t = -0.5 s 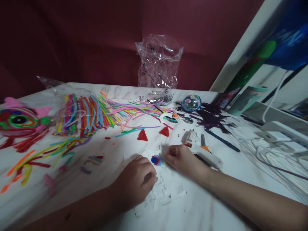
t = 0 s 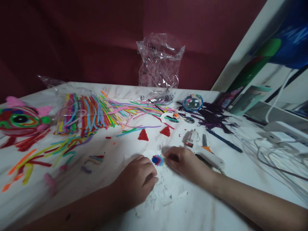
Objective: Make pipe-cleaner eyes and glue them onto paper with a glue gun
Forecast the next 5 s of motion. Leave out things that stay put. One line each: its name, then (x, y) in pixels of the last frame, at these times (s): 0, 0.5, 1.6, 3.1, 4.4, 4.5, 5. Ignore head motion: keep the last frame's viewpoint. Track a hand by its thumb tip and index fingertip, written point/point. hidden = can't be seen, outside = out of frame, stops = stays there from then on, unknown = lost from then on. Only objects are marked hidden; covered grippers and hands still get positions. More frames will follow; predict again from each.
left hand: (155, 176)/(156, 181) (155, 176)/(155, 181) (155, 176)/(155, 181) (163, 191)/(163, 183) (151, 164)/(155, 168) stops
right hand: (169, 159)/(166, 163) (168, 159)/(162, 161) (169, 159)/(163, 162) (169, 158)/(162, 162) (180, 170)/(167, 168) (171, 172)/(159, 166) (171, 165)/(161, 161)

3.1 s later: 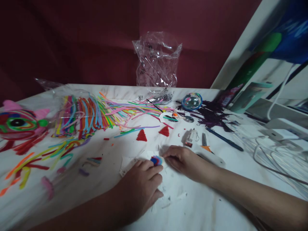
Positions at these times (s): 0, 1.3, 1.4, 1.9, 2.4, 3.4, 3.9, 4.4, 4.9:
white hot glue gun: (199, 148) (199, 148) (199, 148) (199, 148) (199, 148) (199, 148) (198, 140) (187, 151) (192, 136)
black-handled scissors: (205, 142) (205, 142) (205, 142) (205, 142) (205, 142) (205, 142) (205, 142) (205, 142) (209, 133)
left hand: (162, 193)/(162, 184) (149, 166)/(153, 169) (149, 165)/(153, 168) (147, 165)/(151, 167) (148, 169)/(151, 171) (146, 164)/(149, 166) (147, 163)/(148, 164) (148, 164)/(148, 166) (145, 163)/(148, 167)
right hand: (168, 159)/(161, 162) (179, 171)/(165, 169) (170, 173)/(158, 167) (169, 166)/(159, 161) (169, 162)/(164, 166) (168, 166)/(161, 152) (206, 151)/(208, 149) (197, 163)/(194, 156) (203, 146)/(201, 144)

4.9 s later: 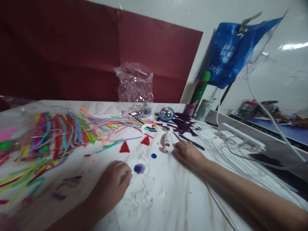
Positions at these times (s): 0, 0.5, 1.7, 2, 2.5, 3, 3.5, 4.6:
white hot glue gun: (168, 144) (177, 148) stops
white paper with blue and red pipe-cleaner eye: (141, 183) (141, 183) (138, 183) (139, 184) (137, 185) (134, 187) stops
black-handled scissors: (180, 139) (186, 143) stops
left hand: (128, 173)/(131, 177) (128, 180)/(131, 174) (128, 181)/(131, 177) (128, 180)/(131, 176) (126, 174)/(131, 172) (124, 163)/(123, 172) (138, 190)/(123, 203) (137, 176)/(129, 181)
right hand: (177, 151)/(176, 150) (157, 164)/(151, 168) (146, 168)/(139, 171) (146, 169)/(135, 166) (148, 166)/(141, 171) (147, 163)/(152, 168) (143, 174)/(150, 177) (142, 179)/(143, 181)

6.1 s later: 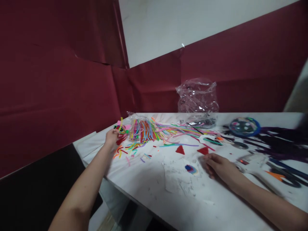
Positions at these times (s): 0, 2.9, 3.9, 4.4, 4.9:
right hand: (200, 157)/(204, 162) (193, 163)/(203, 179) (191, 168)/(201, 182) stops

